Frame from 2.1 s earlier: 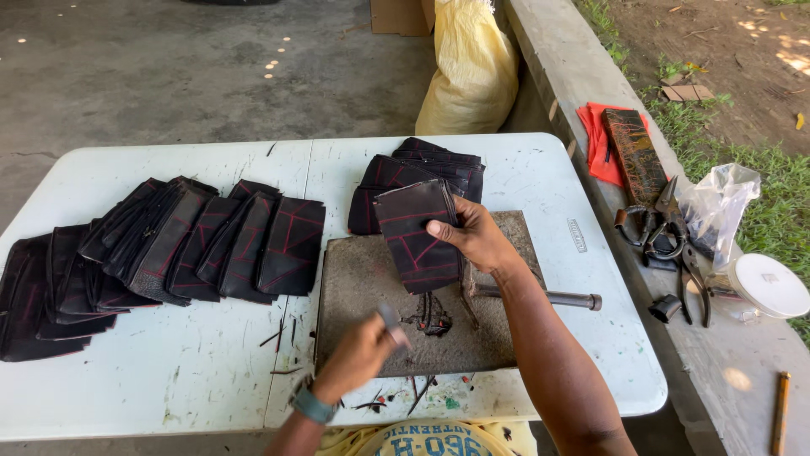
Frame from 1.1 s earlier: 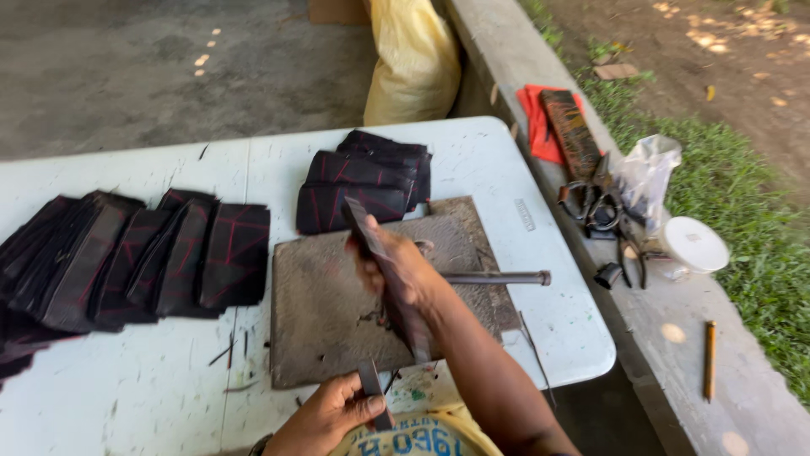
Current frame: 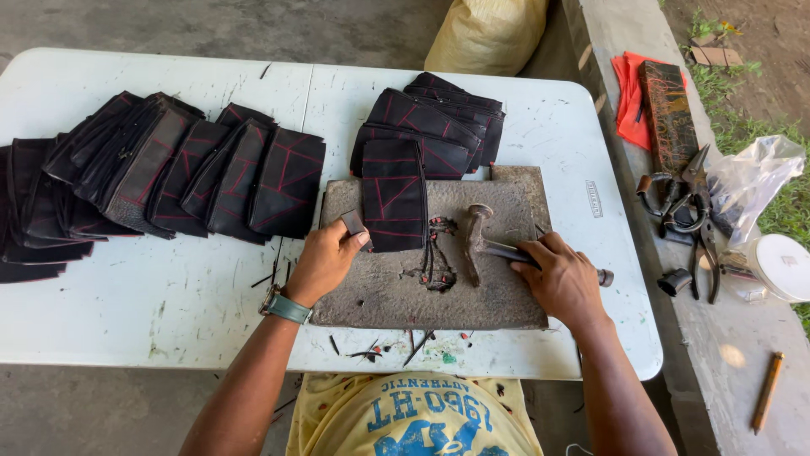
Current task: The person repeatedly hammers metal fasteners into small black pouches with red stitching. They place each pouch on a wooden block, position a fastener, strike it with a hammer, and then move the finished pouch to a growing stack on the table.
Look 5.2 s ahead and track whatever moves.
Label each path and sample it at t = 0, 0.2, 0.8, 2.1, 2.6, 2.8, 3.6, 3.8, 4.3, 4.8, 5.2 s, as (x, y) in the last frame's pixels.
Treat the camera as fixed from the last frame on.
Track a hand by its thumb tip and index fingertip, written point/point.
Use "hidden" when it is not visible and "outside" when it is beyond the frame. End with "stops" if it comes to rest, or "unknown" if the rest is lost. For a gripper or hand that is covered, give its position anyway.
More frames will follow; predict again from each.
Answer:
metal hammer: (516, 255) (527, 221) (728, 187) (432, 231) (439, 203) (621, 97) (509, 266) stops
small flat metal blade: (356, 229) (358, 228) (366, 235) (345, 219) (356, 225) (357, 224) (356, 237) (360, 238) (369, 224) (363, 245) (343, 241)
black pouch with red stitching: (394, 195) (394, 195) (394, 195) (394, 195) (394, 195) (394, 195) (394, 195) (406, 201) (404, 172) (467, 137) (442, 227)
left hand: (365, 236)/(360, 235) (368, 236)/(360, 238) (376, 241)/(361, 231) (357, 226)/(349, 233) (366, 229)/(352, 238) (367, 231)/(351, 242) (364, 242)/(347, 253) (370, 245)/(353, 253) (379, 232)/(371, 230) (372, 247)/(374, 245) (380, 246)/(379, 249)
right hand: (512, 265)/(522, 244) (531, 242)/(542, 238) (653, 171)/(681, 168) (457, 231)/(444, 214) (465, 208)/(458, 188) (548, 138)/(587, 116) (465, 246)/(477, 221) (407, 205)/(436, 190) (395, 204)/(420, 159) (459, 208)/(473, 156) (476, 270)/(468, 223)

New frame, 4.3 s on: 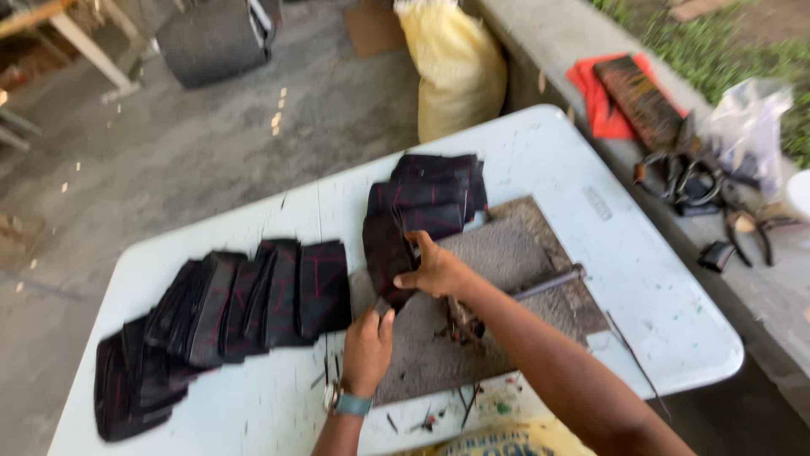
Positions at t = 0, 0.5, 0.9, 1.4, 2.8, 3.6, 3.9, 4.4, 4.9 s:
metal hammer: (513, 299) (513, 299) (513, 299) (483, 323) (412, 356) (412, 356) (412, 356) (412, 356) (431, 344)
small flat metal blade: (382, 308) (378, 331) (360, 333) (338, 335) (310, 308) (273, 306) (329, 324) (352, 364) (347, 288)
black pouch with red stitching: (390, 257) (412, 222) (417, 304) (317, 276) (302, 307) (308, 309) (277, 327) stops
black pouch with red stitching: (424, 220) (424, 220) (424, 220) (424, 220) (424, 220) (395, 240) (381, 226) (372, 318) (352, 323)
left hand: (392, 313)/(387, 312) (387, 330)/(390, 327) (388, 330)/(390, 332) (321, 305)/(323, 316) (303, 283)/(316, 272) (276, 297)/(286, 292) (323, 313)/(335, 301) (358, 368)/(361, 360) (349, 281)/(355, 277)
right hand: (400, 282)/(411, 234) (444, 275)/(447, 221) (480, 326)/(466, 280) (509, 321)/(497, 300) (415, 387)/(401, 344) (438, 241)/(441, 206) (428, 220)/(435, 198) (444, 321)/(416, 252) (523, 315)/(527, 295)

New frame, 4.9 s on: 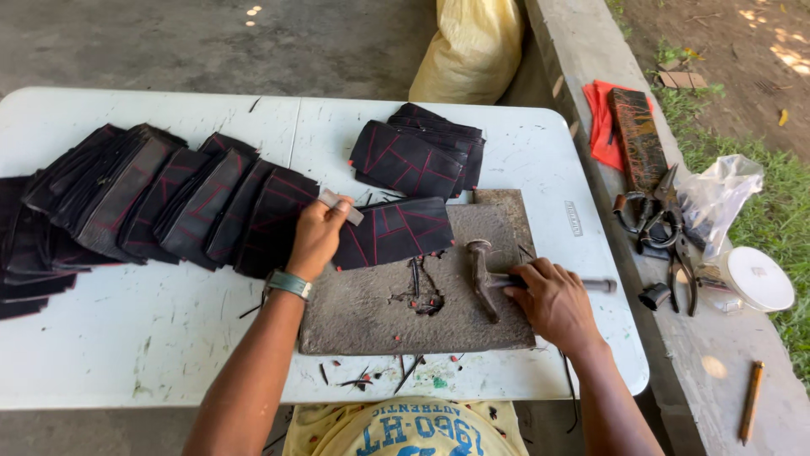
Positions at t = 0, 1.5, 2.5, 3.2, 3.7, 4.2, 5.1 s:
metal hammer: (516, 281) (523, 280) (644, 134) (454, 253) (442, 251) (440, 251) (541, 251)
small flat metal blade: (340, 208) (348, 242) (363, 244) (372, 243) (359, 227) (365, 229) (373, 237)
left hand: (346, 201)/(351, 199) (362, 249)/(355, 250) (373, 255)/(355, 258) (379, 248)/(375, 245) (371, 234)/(367, 234) (376, 238)/(365, 243) (382, 243)/(366, 244)
right hand: (509, 290)/(516, 274) (524, 292)/(538, 275) (556, 134)/(576, 124) (459, 258)/(461, 235) (448, 256)/(444, 229) (446, 259)/(444, 231) (523, 252)/(524, 229)

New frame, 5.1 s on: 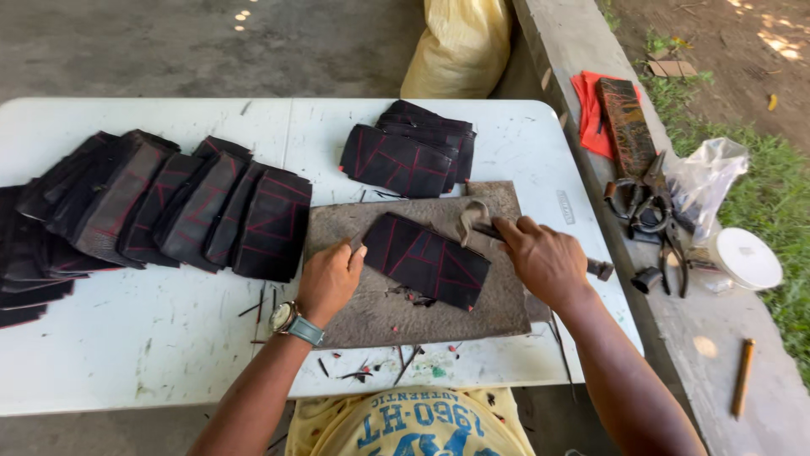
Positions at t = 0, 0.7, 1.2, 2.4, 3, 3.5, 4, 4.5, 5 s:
metal hammer: (513, 239) (528, 263) (528, 263) (528, 263) (528, 263) (510, 240) (510, 243) (399, 245) (410, 256)
small flat metal blade: (356, 244) (350, 246) (356, 254) (321, 252) (345, 255) (344, 258) (358, 266) (348, 259) (338, 253)
black pouch with red stitching: (427, 260) (423, 247) (434, 253) (386, 243) (393, 242) stops
left hand: (365, 249)/(350, 252) (360, 257)/(347, 261) (369, 251)/(374, 245) (328, 245)/(331, 245) (353, 261)/(351, 260) (353, 263)/(349, 260) (364, 270)/(359, 263) (365, 271)/(356, 275) (344, 258)/(338, 257)
right hand: (499, 244)/(498, 222) (421, 229)/(425, 214) (446, 225)/(439, 202) (391, 306)/(383, 272) (445, 266)/(450, 235) (511, 256)/(522, 250) (497, 253)/(512, 235) (423, 244)/(411, 236) (423, 251)/(413, 235)

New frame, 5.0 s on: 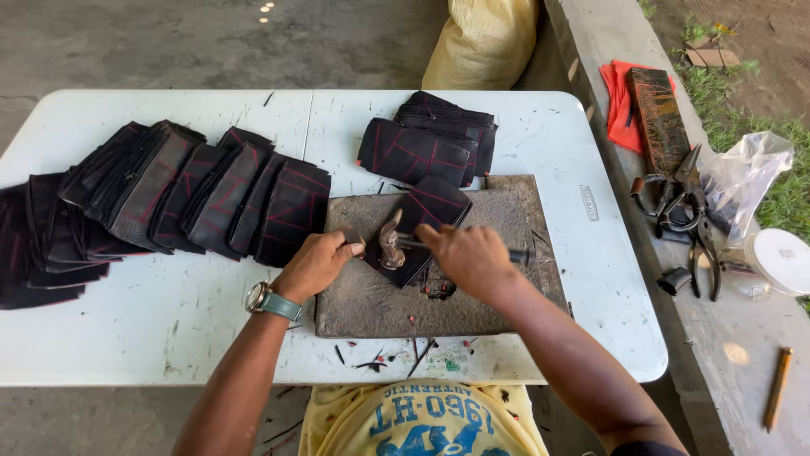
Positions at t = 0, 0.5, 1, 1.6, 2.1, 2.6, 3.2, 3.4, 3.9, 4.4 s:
metal hammer: (428, 246) (420, 242) (417, 230) (426, 162) (498, 268) (515, 280) stops
small flat metal blade: (353, 238) (342, 238) (349, 242) (348, 249) (348, 245) (354, 250) (338, 247) (356, 244) (385, 265) (382, 279)
black pouch with red stitching: (419, 229) (419, 229) (419, 229) (419, 229) (419, 229) (413, 230) (445, 214) (448, 223) (464, 247) (477, 253)
left hand: (359, 244)/(353, 242) (352, 238)/(344, 242) (360, 246)/(348, 254) (360, 251)/(343, 265) (358, 250)/(345, 258) (362, 254)/(351, 251) (349, 243)/(354, 244) (360, 241)/(368, 241) (399, 269)/(404, 270) (405, 288)/(391, 297)
right hand: (439, 241)/(431, 224) (441, 242)/(427, 219) (423, 236)/(421, 208) (409, 182)/(418, 169) (496, 277)/(483, 249) (436, 212)/(460, 184) (496, 190)/(509, 183) (498, 196)/(510, 188) (502, 213)/(486, 201) (474, 262)/(483, 215)

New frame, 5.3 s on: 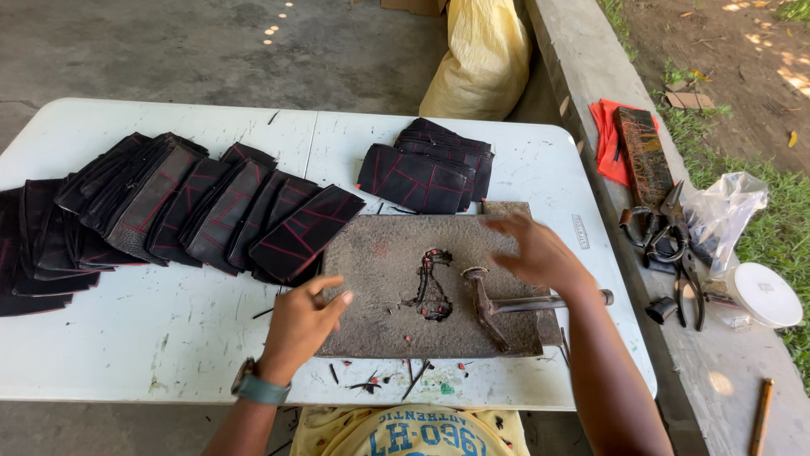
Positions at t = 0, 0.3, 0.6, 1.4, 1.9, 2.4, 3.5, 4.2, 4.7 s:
metal hammer: (525, 304) (525, 304) (525, 304) (525, 304) (513, 299) (525, 291) (635, 207) (429, 263) (506, 214)
small flat metal blade: (318, 299) (302, 232) (268, 221) (311, 270) (327, 253) (361, 257) (371, 257) stops
black pouch with red stitching: (308, 232) (295, 218) (285, 214) (278, 221) stops
black pouch with red stitching: (414, 180) (408, 182) (419, 159) (395, 242) (424, 250) stops
left hand: (347, 299)/(341, 283) (315, 234)/(303, 217) (282, 214)/(282, 232) (323, 272)/(327, 275) (336, 252)/(338, 251) (368, 262)/(367, 260) (380, 266)/(373, 264) (382, 273)/(373, 275) (381, 270)/(372, 262)
right hand: (491, 259)/(491, 220) (435, 199)/(452, 167) (450, 193)/(462, 181) (438, 292)/(417, 224) (513, 316)/(516, 294) (529, 312)/(539, 296) (600, 207)/(623, 202) (439, 251)/(432, 240) (485, 194)/(474, 194)

